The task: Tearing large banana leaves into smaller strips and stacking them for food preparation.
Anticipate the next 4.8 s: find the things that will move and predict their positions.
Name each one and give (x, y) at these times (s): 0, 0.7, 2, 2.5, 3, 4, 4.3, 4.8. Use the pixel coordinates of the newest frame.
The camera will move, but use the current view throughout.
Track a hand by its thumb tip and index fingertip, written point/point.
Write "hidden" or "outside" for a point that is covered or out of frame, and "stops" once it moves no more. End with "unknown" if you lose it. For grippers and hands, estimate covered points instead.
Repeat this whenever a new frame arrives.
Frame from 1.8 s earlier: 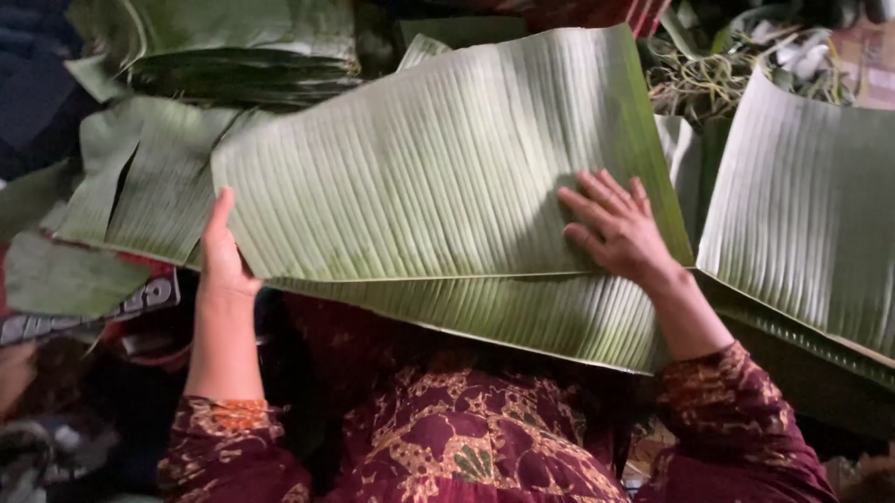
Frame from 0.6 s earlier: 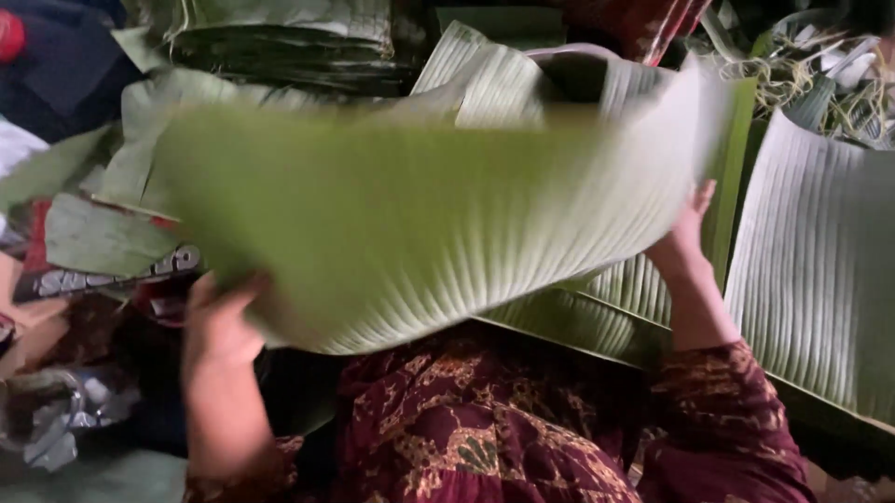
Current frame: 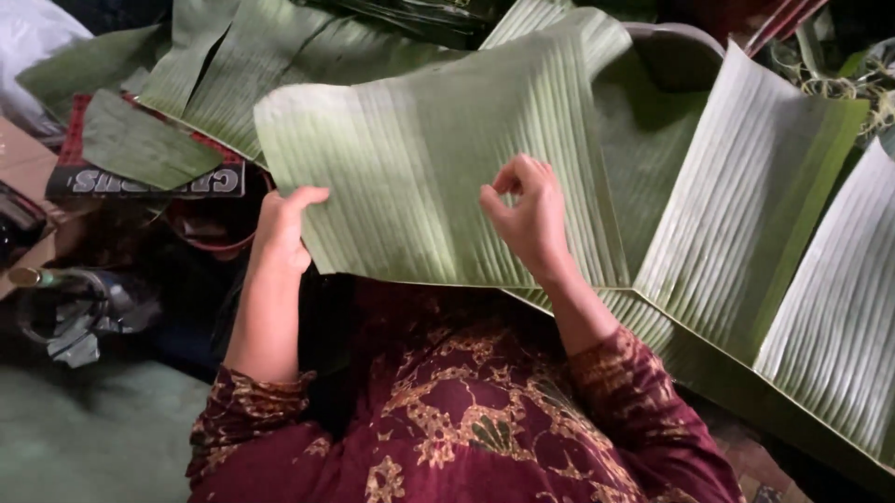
large banana leaf: (545, 196) (540, 185) (623, 203) (622, 198) (648, 202) (677, 237) (690, 248) (774, 286)
narrow banana leaf scrap: hidden hidden hidden hidden (410, 191) outside hidden hidden
left hand: (336, 184)/(315, 184) (335, 177)/(320, 183) (446, 166)/(423, 168) (432, 193)/(424, 178) (404, 182)/(387, 180) (430, 186)/(396, 162) (400, 170)/(399, 165) (424, 162)/(396, 154)
right hand: (487, 193)/(500, 193) (473, 188)/(499, 195) (586, 198)/(591, 185) (445, 208)/(468, 206) (441, 207)/(463, 206) outside (589, 291)/(625, 228) (548, 313)/(548, 269)

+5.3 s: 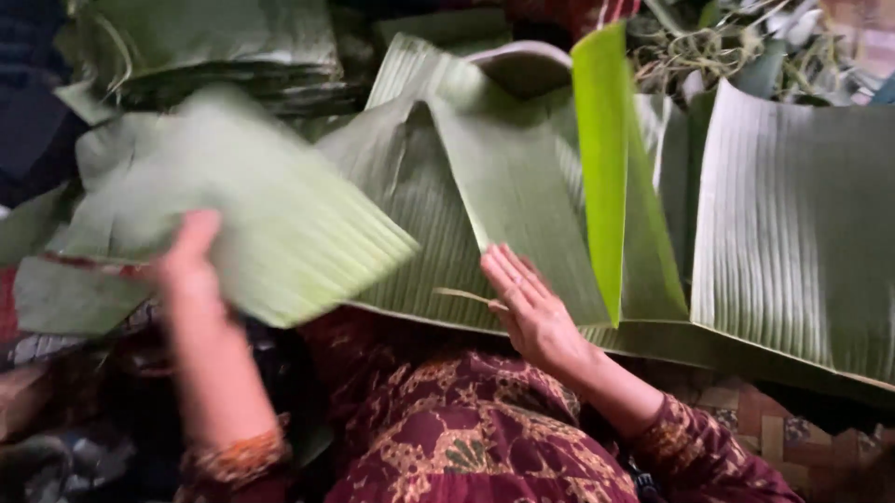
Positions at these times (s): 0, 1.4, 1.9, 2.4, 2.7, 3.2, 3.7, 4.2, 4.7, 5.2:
large banana leaf: (699, 224) (670, 217) (680, 220) (701, 218) (707, 217) (723, 211) (703, 198) (723, 226) (660, 228) (661, 229)
bunch of torn banana leaf sheets: (273, 210) (316, 211) (423, 214) (415, 188) (408, 187) (348, 172) (358, 179) (384, 197) (418, 165) (423, 158)
left hand: (214, 216)/(196, 207) (302, 207)/(275, 221) (396, 215)/(394, 221) (393, 228)/(392, 264) (404, 238)/(407, 276) (333, 216)/(339, 220) (322, 178)/(318, 198) (344, 173)/(331, 181) (493, 193)/(456, 194) (486, 197)/(462, 208)
right hand: (484, 303)/(480, 265) (500, 298)/(486, 264) (441, 325)/(436, 262) (521, 204)/(523, 186) (523, 201)/(524, 174) (665, 162)/(688, 137) (534, 262)/(521, 233) (550, 305)/(539, 269) (422, 351)/(405, 316) (556, 254)/(572, 256)

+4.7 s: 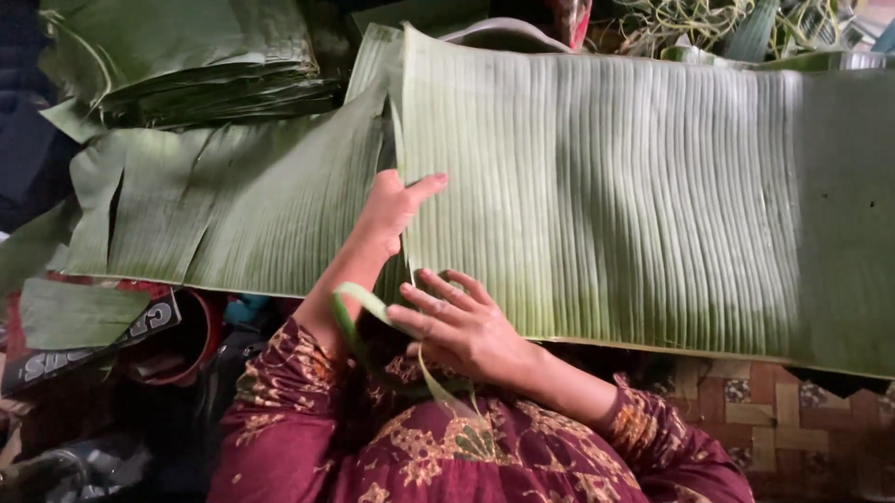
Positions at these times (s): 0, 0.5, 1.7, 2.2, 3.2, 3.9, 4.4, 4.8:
large banana leaf: (643, 203) (646, 203) (662, 198) (682, 199) (650, 204) (706, 194) (712, 185) (695, 193)
bunch of torn banana leaf sheets: (394, 154) (396, 146) (380, 185) (384, 179) (396, 147) (421, 174) (378, 167) (408, 182)
left hand: (472, 177)/(437, 181) (464, 182)/(441, 195) (306, 148)/(306, 144) (330, 144)/(329, 154) (450, 191)/(425, 212) (387, 170)/(380, 184) (335, 153)/(330, 155) (374, 144)/(337, 161)
right hand: (410, 342)/(389, 308) (545, 236)/(560, 237) (506, 324)/(497, 282) (515, 334)/(510, 294) (540, 237)/(558, 239) (545, 242)/(535, 217) (514, 301)/(506, 272) (508, 335)/(491, 302)

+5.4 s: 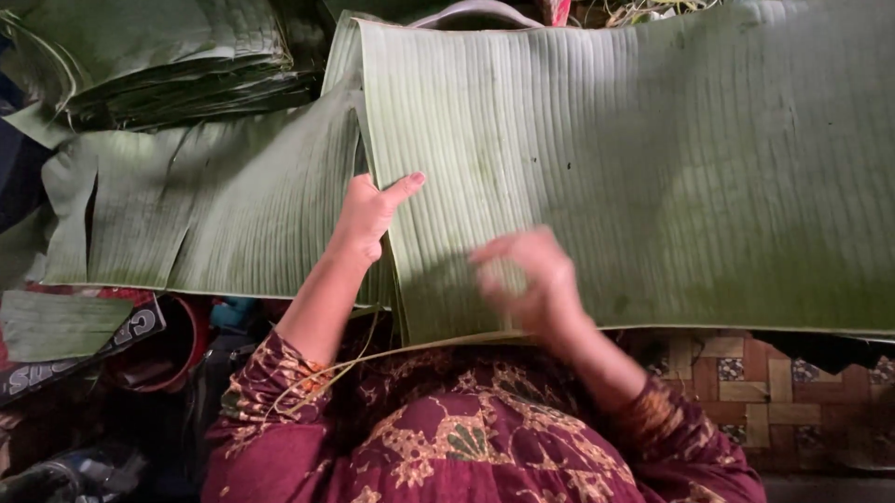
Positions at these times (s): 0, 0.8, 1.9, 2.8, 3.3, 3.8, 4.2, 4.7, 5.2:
large banana leaf: (636, 175) (639, 168) (682, 156) (616, 167) (615, 169) (599, 164) (599, 163) (652, 155) (659, 167)
bunch of torn banana leaf sheets: (383, 245) (392, 264) (272, 133) (377, 292) (380, 302) (382, 301) (378, 302) (299, 162) (234, 148)
left hand: (432, 183)/(411, 180) (435, 178)/(407, 202) (152, 129)/(152, 106) (418, 173)/(388, 191) (407, 181)/(393, 207) (404, 182)/(392, 211) (399, 177)/(384, 214) (256, 153)/(241, 160) (137, 134)/(130, 128)
right hand: (481, 281)/(476, 257) (516, 227)/(533, 229) (512, 291)/(493, 261) (443, 308)/(437, 276) (497, 226)/(523, 227) (489, 226)/(519, 226) (492, 222)/(513, 220) (482, 303)/(471, 243) (511, 294)/(495, 262)

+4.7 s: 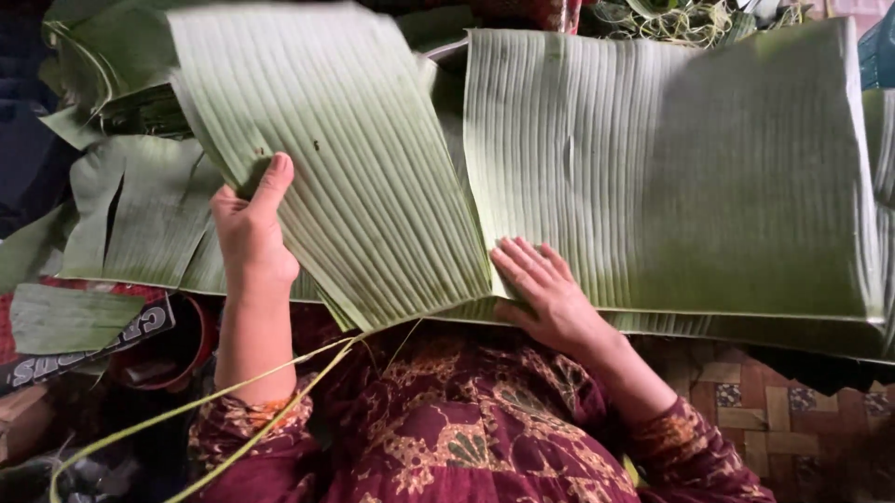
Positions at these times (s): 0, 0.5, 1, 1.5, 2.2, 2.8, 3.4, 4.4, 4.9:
large banana leaf: (671, 175) (678, 186) (583, 177) (578, 182) (567, 183) (543, 172) (522, 182) (569, 151) (622, 176)
bunch of torn banana leaf sheets: (336, 161) (273, 146) (365, 219) (370, 225) (371, 224) (351, 191) (305, 182) (234, 169) (363, 209)
left hand: (297, 150)/(282, 156) (188, 126)/(181, 122) (405, 167)/(404, 173) (423, 187)/(408, 196) (422, 181)/(409, 197) (410, 188)/(401, 182) (376, 228)/(379, 240) (166, 168)/(158, 176) (346, 159)/(358, 167)
right hand: (496, 310)/(489, 251) (526, 302)/(513, 270) (418, 351)/(400, 305) (507, 236)/(531, 236) (495, 233)/(524, 234) (477, 216)/(509, 219) (452, 52)/(469, 17) (475, 251)/(451, 218) (434, 309)/(406, 281)

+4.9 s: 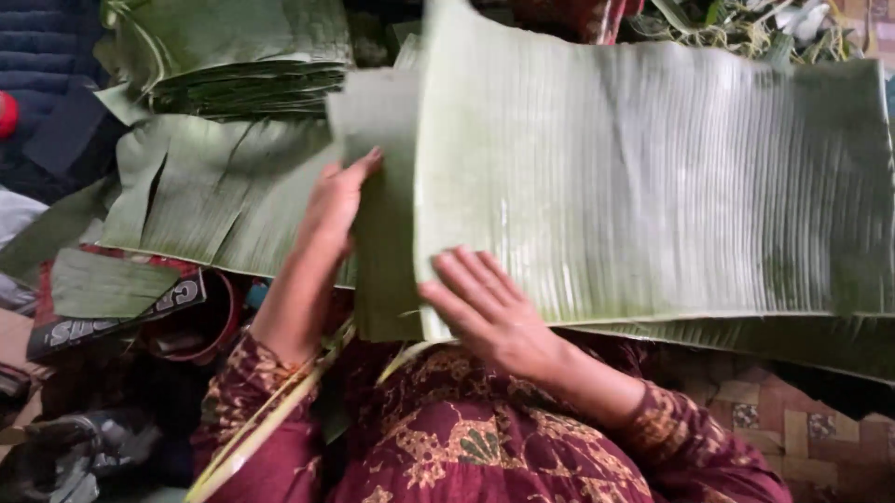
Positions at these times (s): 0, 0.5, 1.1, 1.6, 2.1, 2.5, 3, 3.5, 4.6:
large banana leaf: (650, 182) (634, 184) (637, 184) (700, 174) (704, 184) (679, 194) (638, 195) (651, 191) (679, 195)
bunch of torn banana leaf sheets: (382, 203) (381, 265) (396, 265) (391, 151) (257, 101) (432, 197) (431, 235) (449, 234) (444, 184)
left hand: (368, 152)/(378, 160) (427, 174)/(413, 181) (465, 159)/(419, 196) (353, 147)/(340, 158) (135, 102)/(161, 74) (435, 139)/(395, 153) (501, 177)/(452, 173) (514, 182)/(464, 210) (411, 159)/(403, 148)
right hand: (449, 307)/(423, 278) (489, 252)/(495, 242) (509, 235)/(525, 235) (520, 252)/(511, 209) (526, 298)/(514, 260) (500, 316)/(490, 283) (485, 332)/(486, 273) (567, 239)/(584, 243) (532, 359)/(536, 280)

